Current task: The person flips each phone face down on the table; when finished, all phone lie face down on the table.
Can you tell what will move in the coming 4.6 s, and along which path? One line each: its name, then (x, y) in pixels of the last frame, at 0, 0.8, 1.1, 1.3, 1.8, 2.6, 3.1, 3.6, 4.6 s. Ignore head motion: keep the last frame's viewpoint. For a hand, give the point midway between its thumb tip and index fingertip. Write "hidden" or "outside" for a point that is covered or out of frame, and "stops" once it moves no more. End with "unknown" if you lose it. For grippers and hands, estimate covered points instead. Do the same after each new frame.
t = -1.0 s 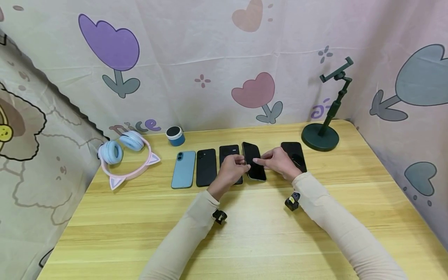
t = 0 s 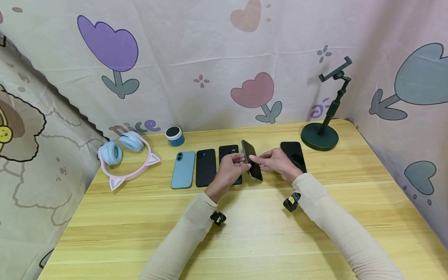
left hand: (243, 161) (247, 160) (248, 161) (249, 161) (251, 162) (255, 164) (256, 167) (256, 169) (258, 163)
right hand: (250, 159) (246, 158) (246, 158) (246, 158) (246, 158) (249, 157) (253, 156) (256, 159) (269, 156)

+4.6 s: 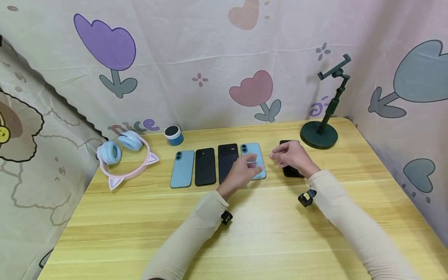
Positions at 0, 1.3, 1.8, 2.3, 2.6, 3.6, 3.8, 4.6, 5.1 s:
black phone: (293, 158) (293, 158) (293, 158) (292, 158) (290, 158) (280, 157) (278, 157) (272, 157) (270, 157)
left hand: (257, 162) (280, 172) (284, 165) (284, 164) (282, 162) (274, 160) (274, 159) (271, 158) (270, 158)
right hand: (268, 155) (297, 158) (297, 158) (295, 158) (291, 157) (280, 156) (277, 156) (270, 153) (269, 153)

